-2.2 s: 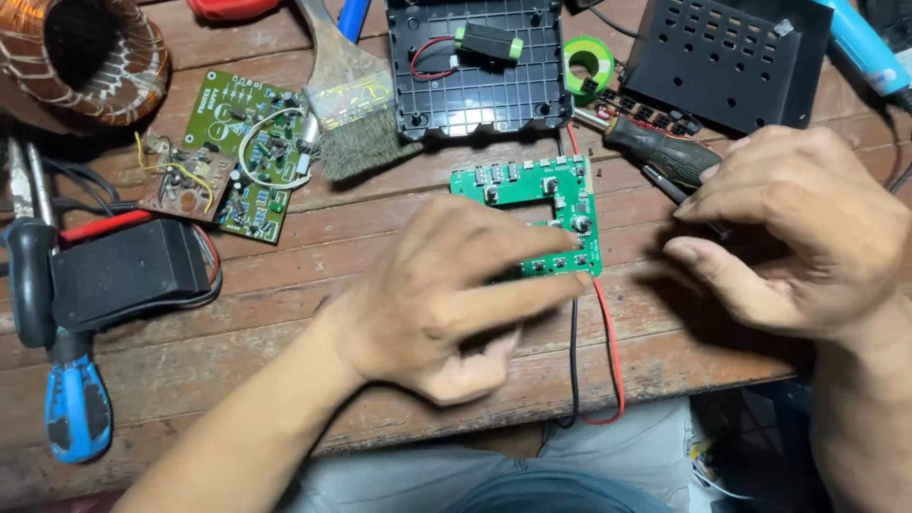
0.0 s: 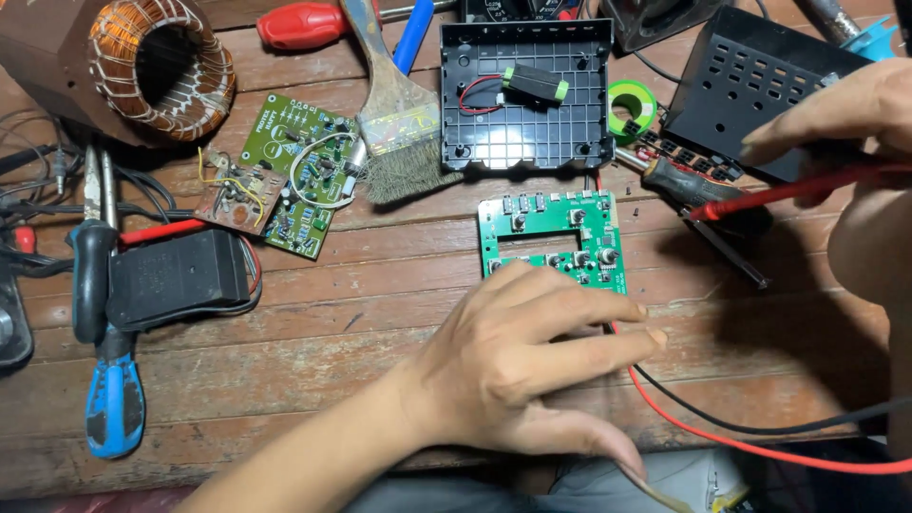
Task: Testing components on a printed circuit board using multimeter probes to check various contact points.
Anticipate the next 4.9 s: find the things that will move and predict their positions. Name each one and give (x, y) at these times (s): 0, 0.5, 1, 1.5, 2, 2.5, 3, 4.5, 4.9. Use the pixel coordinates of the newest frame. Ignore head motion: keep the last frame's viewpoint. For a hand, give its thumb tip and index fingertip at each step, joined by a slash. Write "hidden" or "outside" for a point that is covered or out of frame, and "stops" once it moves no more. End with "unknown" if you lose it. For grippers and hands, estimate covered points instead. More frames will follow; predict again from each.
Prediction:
green circuit board with buttons and knobs: (550, 254) (561, 247) (574, 267) (566, 260) (563, 254) (569, 260) stops
red multimeter probe: (798, 190) (799, 110) (865, 57) (829, 108) (735, 283) (544, 252) (553, 255) (562, 268) (558, 268)
black multimeter probe: hidden hidden hidden hidden (817, 325) (803, 187) (721, 219) (678, 225) (665, 223)
left hand: (642, 469)/(647, 345) (583, 338)/(581, 215) (581, 338)/(592, 214) (577, 344)/(580, 223) (599, 285)/(608, 229) (548, 241)/(564, 216) (573, 257)/(580, 233) (576, 269)/(591, 253) (575, 267)/(587, 253)
right hand: (803, 168)/(747, 156) (837, 146)/(808, 137) (777, 131)/(842, 74) outside/(852, 69) (733, 322)/(663, 270) (874, 241)/(755, 132) (697, 215)/(654, 189) (638, 330)/(626, 205) (634, 305)/(624, 206)

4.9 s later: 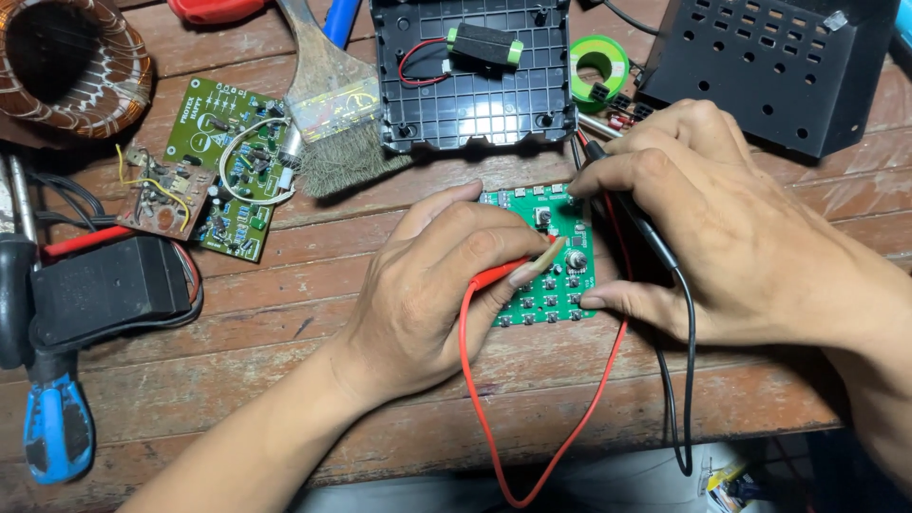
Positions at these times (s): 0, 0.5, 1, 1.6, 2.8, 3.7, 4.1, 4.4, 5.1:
green circuit board with buttons and knobs: (523, 256) (517, 255) (518, 249) (491, 239) (486, 227) (477, 227) (467, 225) (459, 230) (477, 222)
red multimeter probe: (509, 268) (503, 263) (514, 281) (504, 256) (499, 242) (508, 244) (512, 260) (505, 264) (534, 267)
black multimeter probe: (631, 208) (641, 201) (658, 199) (658, 192) (721, 213) (576, 439) (514, 234) (484, 244) (478, 254)
left hand: (527, 265)/(541, 248) (527, 263)/(542, 250) (531, 275)/(556, 271) (531, 257)/(541, 236) (524, 249)/(532, 227) (507, 240)/(520, 224) (509, 257)/(522, 224) (495, 269)/(503, 225) (511, 282)/(498, 245)
right hand: (599, 304)/(587, 190) (588, 279)/(593, 179) (592, 279)/(608, 171) (595, 283)/(608, 161) (655, 225)/(661, 192) (642, 422)/(587, 410) (535, 273)/(525, 189) (546, 238)/(525, 220) (496, 287)/(525, 242)

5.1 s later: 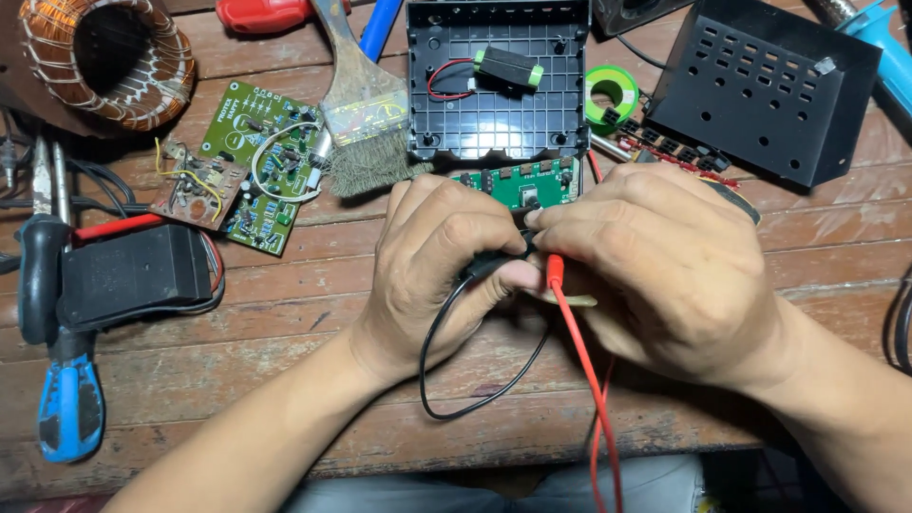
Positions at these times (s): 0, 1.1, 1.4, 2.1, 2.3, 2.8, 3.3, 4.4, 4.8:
green circuit board with buttons and knobs: (507, 221) (515, 229) (514, 224) (511, 226) (509, 226) (517, 224) (515, 232) (515, 246) (515, 245)
red multimeter probe: (554, 266) (655, 245) (712, 210) (698, 226) (684, 206) (676, 213) (697, 208) (704, 196) (697, 201)
black multimeter probe: (502, 254) (490, 258) (482, 249) (487, 248) (485, 244) (485, 247) (483, 247) (518, 265) (519, 268)
left hand: (532, 279)/(519, 247) (533, 263)/(531, 238) (521, 247)/(518, 225) (529, 244)/(523, 229) (522, 233)/(520, 222) (522, 230)/(523, 220) (531, 236)/(525, 221) (555, 246)/(555, 232) (558, 248)/(558, 234)
right hand: (519, 283)/(546, 243) (617, 241)/(647, 200) (652, 201)/(670, 201) (626, 202)/(618, 199) (621, 194)/(624, 179) (620, 210)/(624, 189) (633, 204)/(643, 187) (635, 191)/(641, 189) (628, 201)/(634, 190)

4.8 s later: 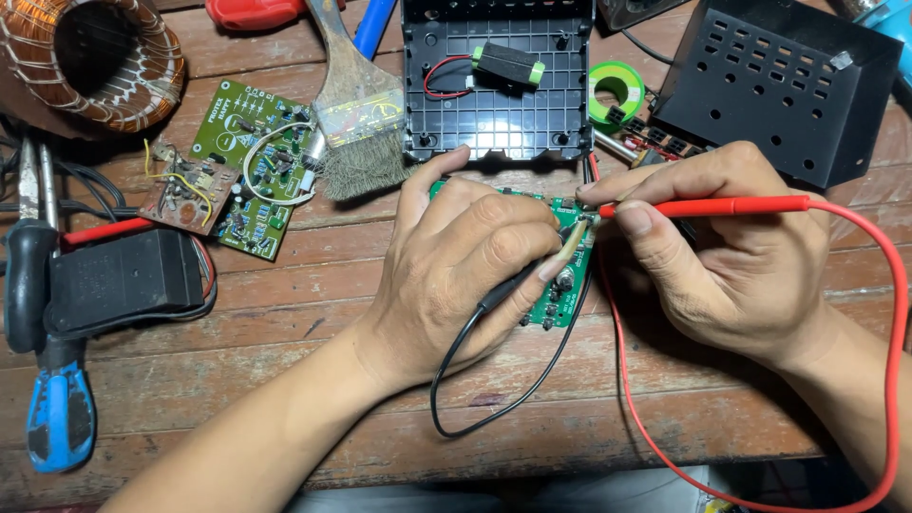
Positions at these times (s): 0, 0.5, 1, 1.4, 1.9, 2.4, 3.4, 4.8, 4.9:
red multimeter probe: (705, 207) (703, 206) (692, 210) stops
right hand: (631, 205)/(638, 194) (628, 208)/(640, 196) (620, 211)/(627, 200) stops

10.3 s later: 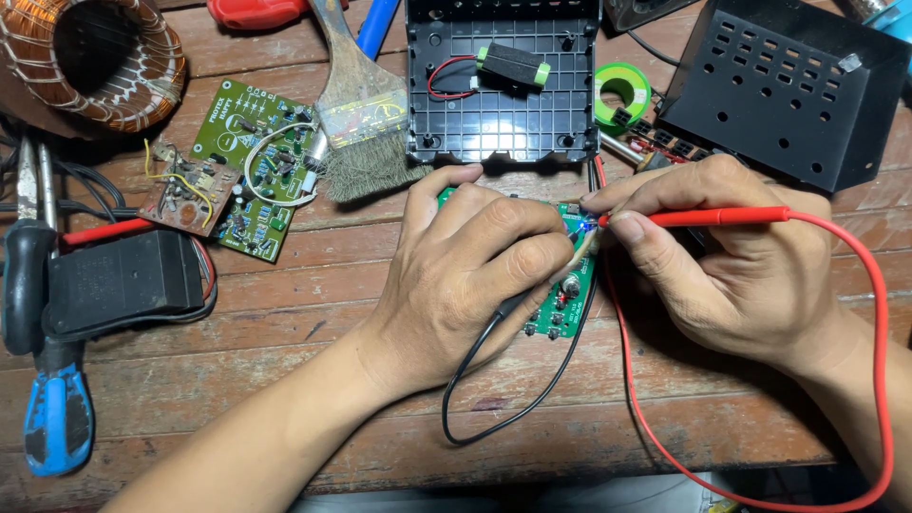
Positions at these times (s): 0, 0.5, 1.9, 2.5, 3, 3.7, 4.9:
red multimeter probe: (694, 217) (714, 206) (689, 213) (686, 224) (677, 264) (672, 266) (665, 259)
black multimeter probe: (526, 286) (523, 283) (509, 263) (508, 258) (504, 239) (454, 213) (524, 266)
left hand: (565, 260)/(568, 250) (562, 261)/(567, 249) (550, 233)/(550, 226) (548, 233)/(547, 225) (540, 226)/(536, 221) (501, 211)/(497, 194) (553, 243)/(545, 224)
right hand: (625, 215)/(625, 207) (642, 205)/(647, 201) (620, 217)/(624, 209) (619, 220)/(624, 212) (616, 265)/(608, 249) (615, 272)/(607, 253) (604, 251)/(600, 238)

